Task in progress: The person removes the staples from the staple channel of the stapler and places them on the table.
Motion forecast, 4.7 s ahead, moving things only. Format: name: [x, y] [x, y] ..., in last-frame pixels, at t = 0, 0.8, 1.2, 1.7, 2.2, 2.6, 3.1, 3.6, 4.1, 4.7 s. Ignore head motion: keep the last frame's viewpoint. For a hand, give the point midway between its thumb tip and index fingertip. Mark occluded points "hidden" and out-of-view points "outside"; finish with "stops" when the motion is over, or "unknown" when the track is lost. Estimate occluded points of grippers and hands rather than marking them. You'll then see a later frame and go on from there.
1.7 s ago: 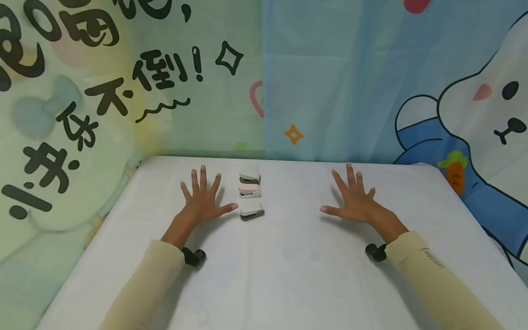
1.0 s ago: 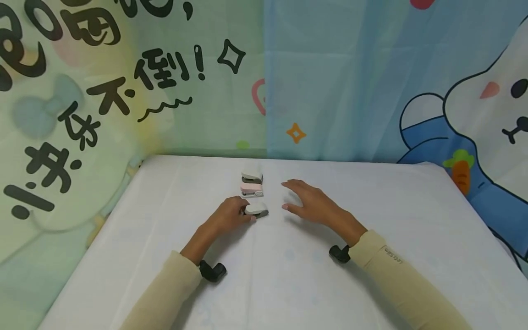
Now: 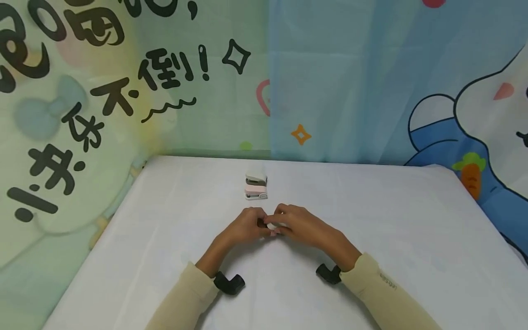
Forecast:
white and gray mini stapler: [265, 224] [284, 227] [281, 227] [275, 230] [274, 231] [275, 230] [277, 230] [283, 229] [287, 227] [287, 228]
small silver staple strip: hidden hidden hidden hidden hidden hidden [275, 225] [279, 214] [297, 189] [298, 183]
right hand: [281, 226] [303, 219] [298, 222] [287, 227] [286, 229] [287, 228] [287, 225] [291, 213] [308, 190] [310, 181]

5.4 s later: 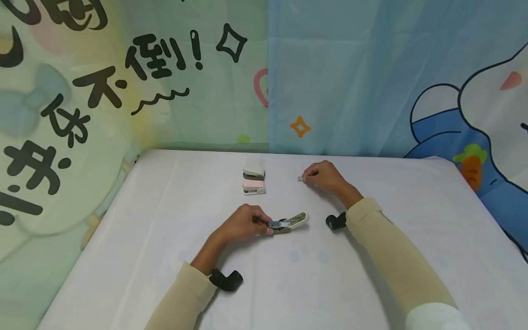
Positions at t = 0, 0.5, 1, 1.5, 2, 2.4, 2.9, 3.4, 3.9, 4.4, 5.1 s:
white and gray mini stapler: [287, 224] [288, 224] [293, 225] [311, 216] [328, 189] [332, 184] [342, 181] [347, 183] stops
left hand: [282, 225] [282, 225] [284, 226] [302, 218] [324, 191] [326, 185] [336, 182] [340, 183] [331, 180] [280, 172] [262, 187]
right hand: [314, 178] [307, 189] [310, 221] [329, 210] [345, 182] [348, 177] [360, 175] [366, 175] [362, 165] [327, 163] [275, 182]

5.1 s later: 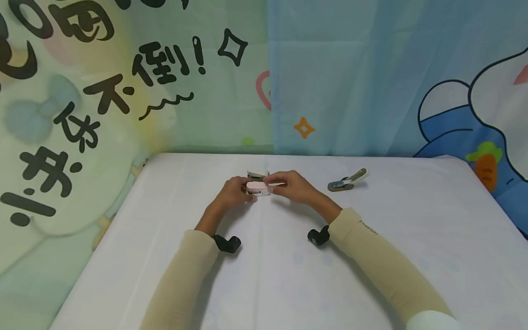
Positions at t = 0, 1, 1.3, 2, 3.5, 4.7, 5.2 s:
pink mini stapler: [257, 188] [270, 200] [280, 208] [287, 220] [300, 223] [289, 226] [288, 226]
left hand: [266, 189] [279, 202] [286, 211] [297, 221] stops
right hand: [278, 183] [285, 197] [292, 206] [293, 217] [320, 217] [299, 222] [299, 222]

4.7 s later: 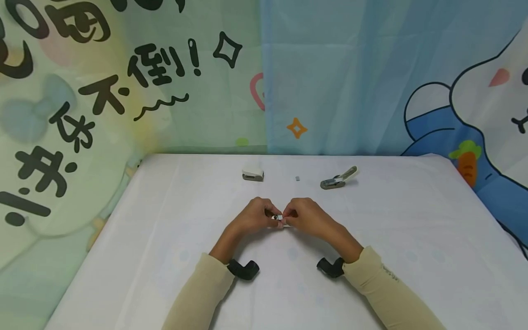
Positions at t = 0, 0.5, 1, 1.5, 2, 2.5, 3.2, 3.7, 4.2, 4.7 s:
pink mini stapler: [284, 223] [283, 223] [288, 220] [295, 218] [295, 218] [296, 218] [295, 218] [295, 220] [301, 217] [317, 212]
small silver staple strip: [280, 217] [279, 217] [283, 210] [293, 189] [296, 189] [300, 190] stops
left hand: [292, 219] [291, 219] [291, 218] [291, 218] [291, 218] [291, 218] [291, 219] [291, 219] [297, 219] [313, 214]
right hand: [293, 218] [293, 218] [296, 208] [306, 190] [308, 187] [313, 189] [316, 190] [307, 205] [321, 213] [337, 208]

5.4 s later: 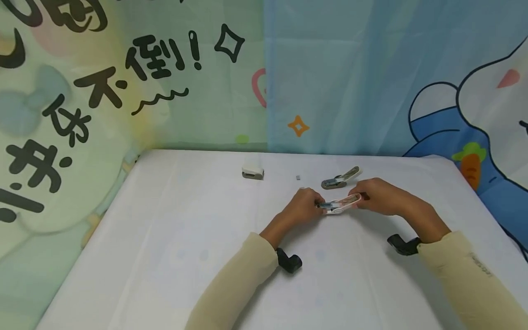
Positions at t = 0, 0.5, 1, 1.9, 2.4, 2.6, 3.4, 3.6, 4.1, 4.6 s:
pink mini stapler: [340, 204] [350, 205] stops
white and gray mini stapler: [253, 172] [253, 172] [253, 172] [253, 172] [251, 173] [252, 172] [261, 192] [266, 197] [277, 205] [279, 211]
left hand: [333, 205] [342, 207] [344, 209] [267, 160] [258, 167] [260, 172] [270, 195] [274, 201] [285, 210] [288, 215]
right hand: [357, 201] [367, 202] [360, 195] [280, 160] [267, 166] [265, 170] [272, 192] [277, 199] [286, 205] [285, 212]

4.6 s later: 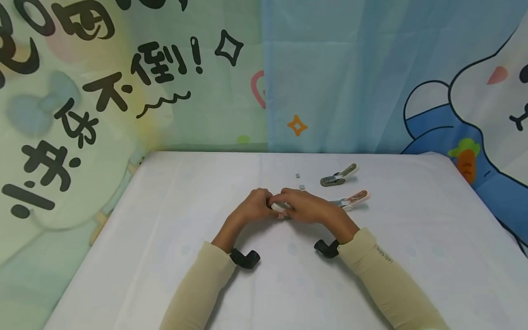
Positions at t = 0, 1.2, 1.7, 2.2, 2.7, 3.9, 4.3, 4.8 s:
right hand: [285, 209] [309, 209] [296, 203] [288, 211] [285, 211] [286, 209] [285, 213] [288, 209]

